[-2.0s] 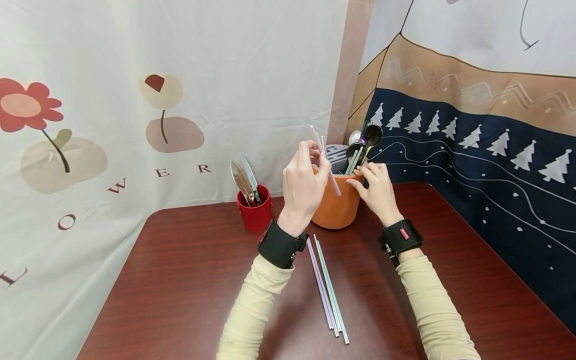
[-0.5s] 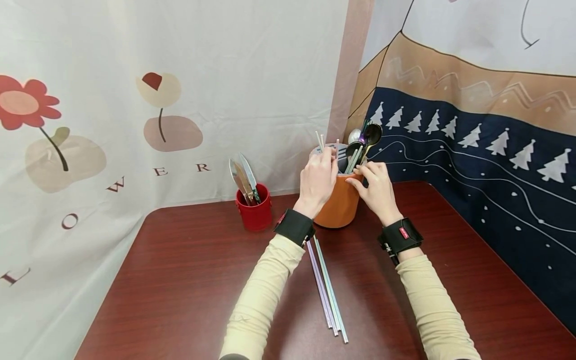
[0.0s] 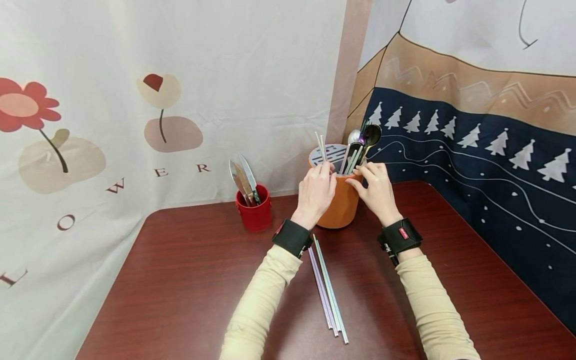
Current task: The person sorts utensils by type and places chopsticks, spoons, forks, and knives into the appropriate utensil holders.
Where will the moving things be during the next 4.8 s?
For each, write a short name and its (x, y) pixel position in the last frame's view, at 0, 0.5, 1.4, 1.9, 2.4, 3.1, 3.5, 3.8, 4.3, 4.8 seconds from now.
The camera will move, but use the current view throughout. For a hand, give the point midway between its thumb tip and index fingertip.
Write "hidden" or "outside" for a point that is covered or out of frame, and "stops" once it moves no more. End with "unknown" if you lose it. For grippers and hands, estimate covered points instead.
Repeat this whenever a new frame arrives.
purple chopstick: (320, 283) (320, 283) (320, 283) (320, 283) (317, 282) (309, 268) (311, 224) (316, 183) (324, 145) (326, 145)
left hand: (336, 172) (324, 200) (311, 256) (314, 260) (314, 260) (308, 244) (308, 208) (315, 177) (326, 145) (330, 145)

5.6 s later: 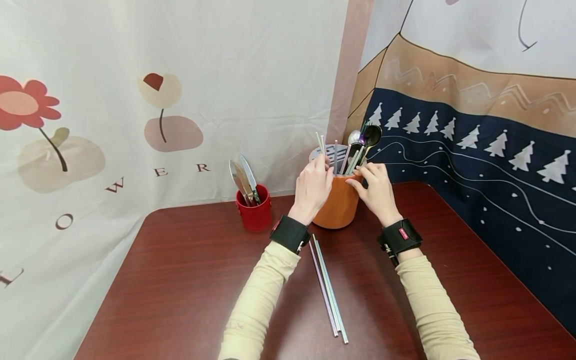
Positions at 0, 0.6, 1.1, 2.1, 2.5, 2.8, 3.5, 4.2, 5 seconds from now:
purple chopstick: (322, 286) (322, 286) (322, 286) (318, 287) (313, 283) (310, 268) (314, 213) (320, 155) (325, 147)
left hand: (332, 166) (324, 206) (314, 238) (314, 253) (312, 254) (307, 238) (312, 193) (318, 147) (327, 146)

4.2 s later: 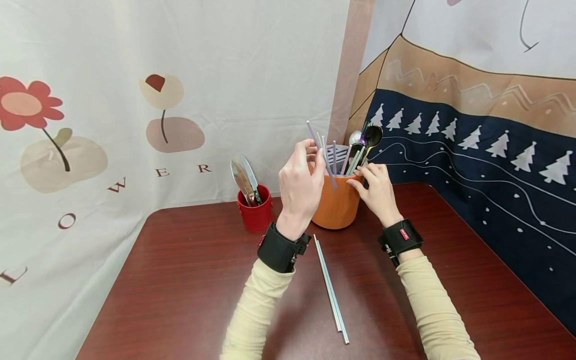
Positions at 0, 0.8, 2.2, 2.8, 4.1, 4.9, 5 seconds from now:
purple chopstick: (322, 154) (327, 147) (337, 160) hidden hidden hidden hidden
left hand: (320, 147) (329, 145) (335, 170) (326, 196) (324, 261) stops

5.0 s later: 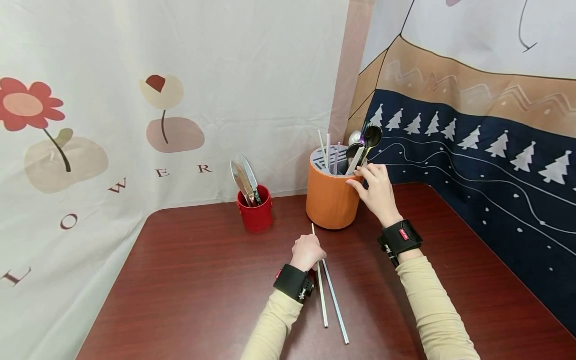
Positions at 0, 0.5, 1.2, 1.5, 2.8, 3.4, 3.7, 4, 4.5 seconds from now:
pale green chopstick: (320, 276) (321, 250) (327, 188) (328, 165) (336, 154) hidden hidden hidden hidden
left hand: (323, 259) (321, 231) (326, 182) (328, 164) (339, 162) (336, 182) (332, 196) (328, 215) (326, 256)

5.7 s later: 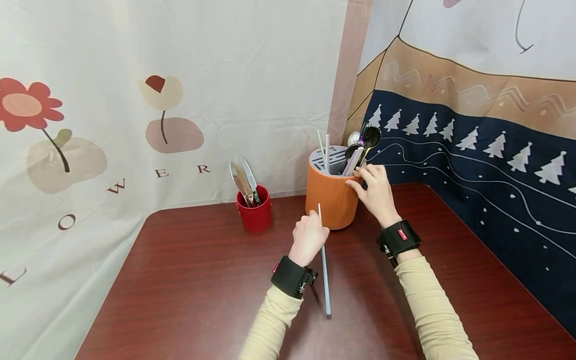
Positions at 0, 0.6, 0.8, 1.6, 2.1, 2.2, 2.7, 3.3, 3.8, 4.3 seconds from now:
light blue chopstick: (324, 262) (324, 203) (324, 189) (323, 154) (326, 158) (327, 159) (331, 160) (336, 165) hidden hidden
left hand: (322, 228) (320, 183) (320, 170) (319, 149) (328, 155) (329, 155) (334, 157) (340, 162) (339, 167) unknown

